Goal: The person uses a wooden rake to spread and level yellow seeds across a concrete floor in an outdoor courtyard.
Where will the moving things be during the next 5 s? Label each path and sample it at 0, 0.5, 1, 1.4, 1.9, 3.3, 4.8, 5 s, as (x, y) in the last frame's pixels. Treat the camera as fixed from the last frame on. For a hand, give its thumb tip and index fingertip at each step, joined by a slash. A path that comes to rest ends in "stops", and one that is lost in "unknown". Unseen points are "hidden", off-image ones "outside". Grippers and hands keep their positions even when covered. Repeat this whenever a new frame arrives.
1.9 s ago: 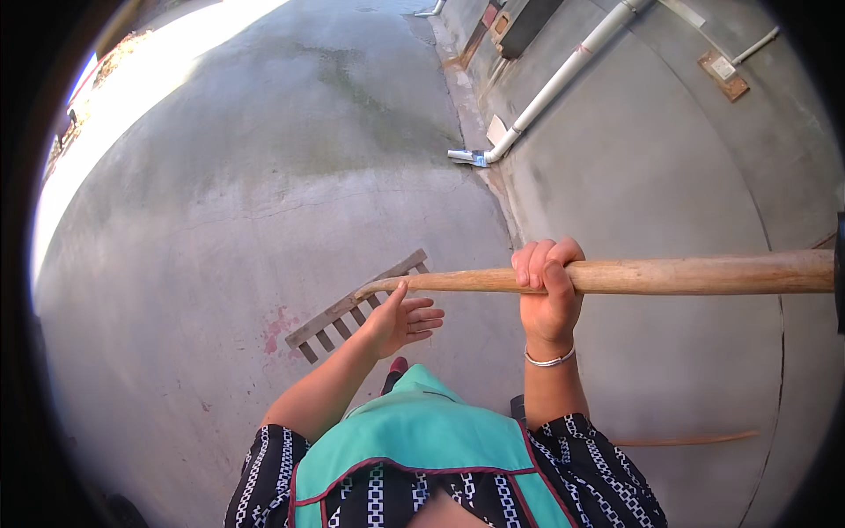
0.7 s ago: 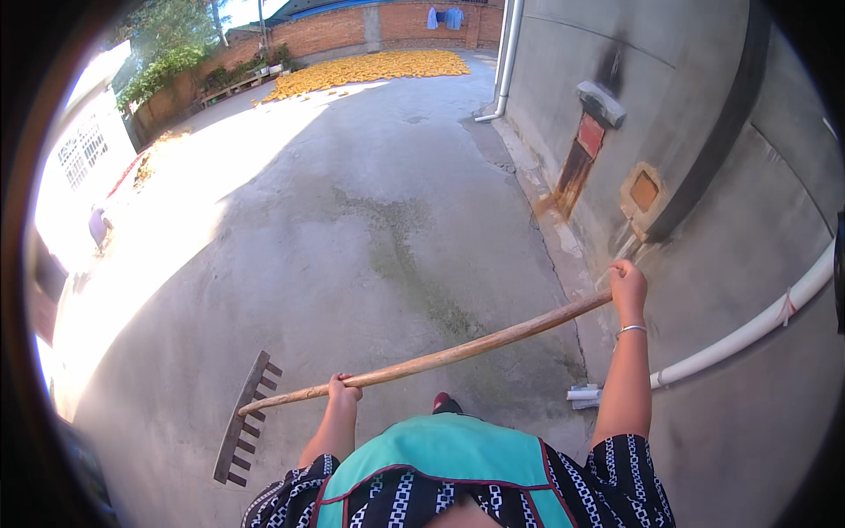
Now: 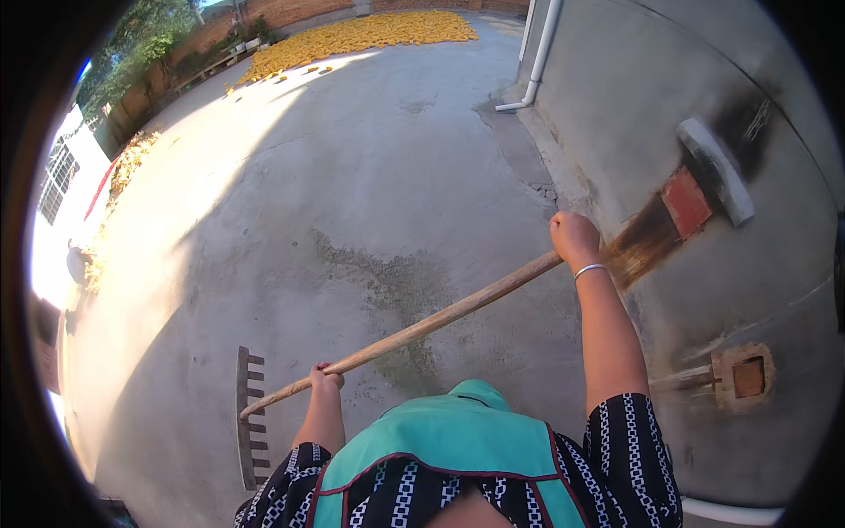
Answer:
wooden rake: (383, 346) (385, 151) (395, 79) (413, 49) (436, 30) (494, 23) (521, 21) (524, 20)
left hand: (318, 364)/(318, 369) (332, 203)/(332, 202) (359, 115)/(358, 113) (367, 79)/(368, 76) (401, 56)/(400, 56) (477, 30)/(477, 29) (514, 26)/(514, 26) (517, 25)/(517, 25)
right hand: (557, 222)/(557, 225) (488, 66)/(489, 70) (475, 34)/(476, 36) (468, 18)/(468, 20) (481, 4)/(482, 6) (531, 18)/(531, 19) (551, 18)/(551, 19) (551, 17)/(551, 18)

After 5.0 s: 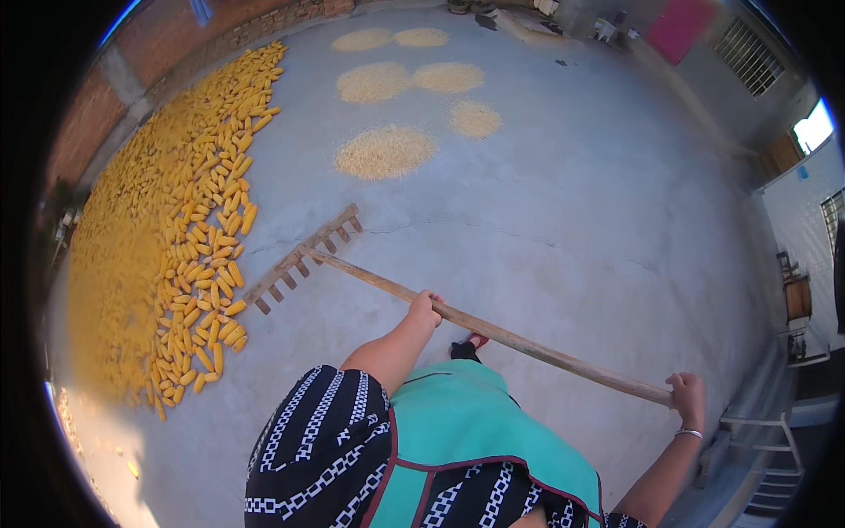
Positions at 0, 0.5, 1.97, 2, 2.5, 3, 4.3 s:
wooden rake: (459, 318) (489, 152) (588, 137) (587, 138) (543, 95) (511, 83) (514, 44)
left hand: (422, 293)/(422, 296) (466, 149)/(466, 153) (555, 148)/(554, 151) (555, 148)/(554, 152) (521, 108)/(522, 110) (523, 77)/(523, 80) (478, 84)/(477, 86)
right hand: (674, 372)/(667, 378) (636, 207)/(633, 218) (729, 149)/(727, 155) (727, 148)/(724, 154) (678, 85)/(677, 89) (668, 87)/(666, 88) (587, 1)/(589, 7)

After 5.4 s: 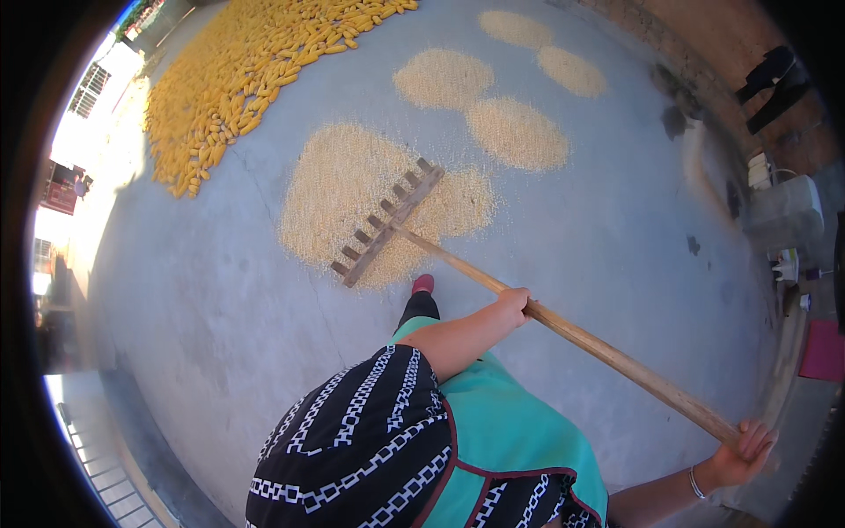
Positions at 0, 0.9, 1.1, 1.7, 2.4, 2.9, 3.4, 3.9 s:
wooden rake: (541, 313) (365, 156) (388, 163) (530, 314) (318, 322) (213, 266) (169, 207) (168, 154)
left hand: (526, 288)/(523, 290) (372, 164)/(371, 167) (396, 181)/(395, 185) (516, 291)/(513, 292) (386, 319)/(388, 316) (284, 287)/(288, 286) (234, 237)/(236, 237) (211, 189)/(214, 189)
right hand: (772, 440)/(759, 449) (452, 145)/(458, 154) (627, 148)/(621, 175) (729, 510)/(710, 515) outside (66, 346)/(72, 342) (67, 229)/(71, 226) (87, 140)/(92, 140)

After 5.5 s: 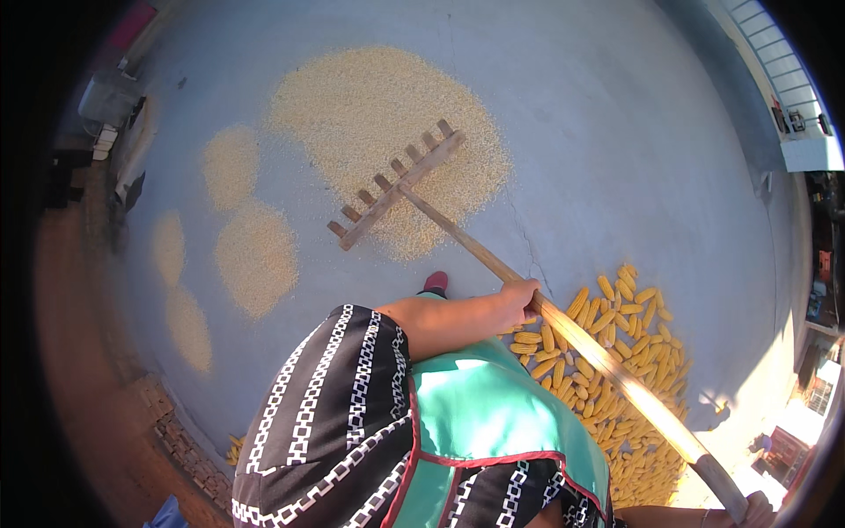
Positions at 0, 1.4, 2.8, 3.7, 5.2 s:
wooden rake: (508, 276) (428, 278) (340, 309) (478, 396) (220, 386)
left hand: (539, 284)/(536, 289) (446, 256)/(445, 258) (346, 289)/(346, 286) (474, 362)/(471, 361) (284, 356)/(289, 353)

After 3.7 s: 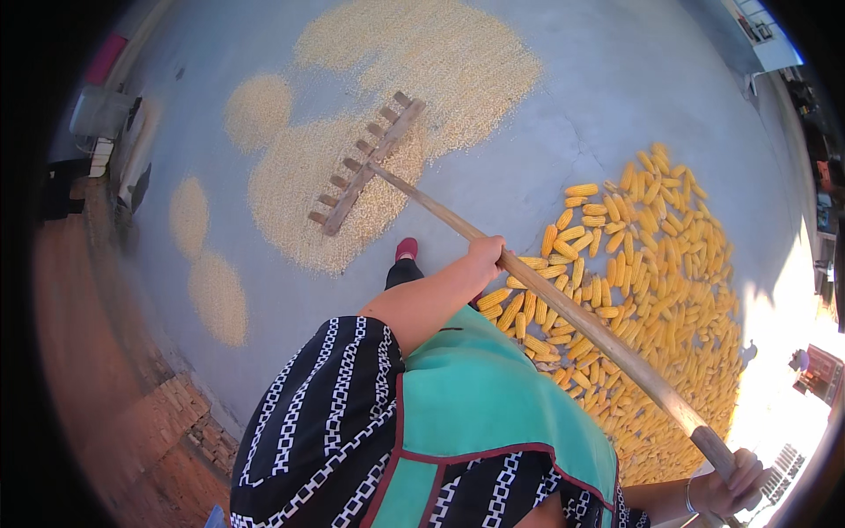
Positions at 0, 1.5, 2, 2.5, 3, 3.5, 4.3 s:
wooden rake: (512, 264) (218, 333) (177, 338) (158, 354) (143, 347) (153, 291) (118, 277)
left hand: (505, 240)/(500, 241) (294, 290)/(299, 287) (246, 305)/(250, 303) (216, 321)/(221, 319) (195, 323)/(198, 319) (228, 264)/(232, 261) (167, 266)/(174, 263)
right hand: (759, 487)/(746, 490) (160, 503)/(164, 498) (123, 465)/(127, 464) (111, 449)/(115, 448) (102, 438)/(106, 439) (84, 370)/(88, 368) (55, 310)/(57, 307)

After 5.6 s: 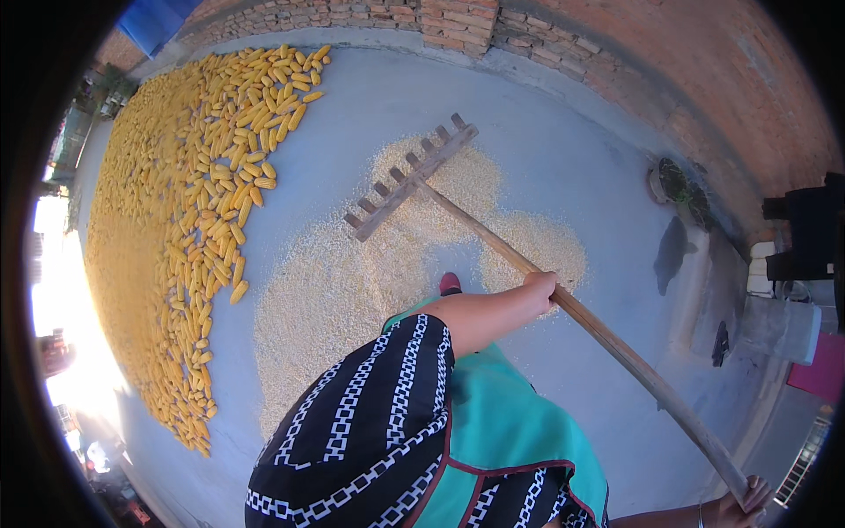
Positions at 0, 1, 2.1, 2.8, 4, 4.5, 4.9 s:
wooden rake: (561, 296) (532, 131) (522, 3) outside (526, 56) (593, 73) (646, 82)
left hand: (556, 276)/(552, 278) (518, 151)/(516, 156) (512, 28)/(514, 32) (448, 31)/(451, 32) (490, 106)/(488, 110) (563, 99)/(562, 102) (609, 103)/(609, 107)
right hand: (762, 510)/(756, 507) (798, 188)/(797, 201) unknown

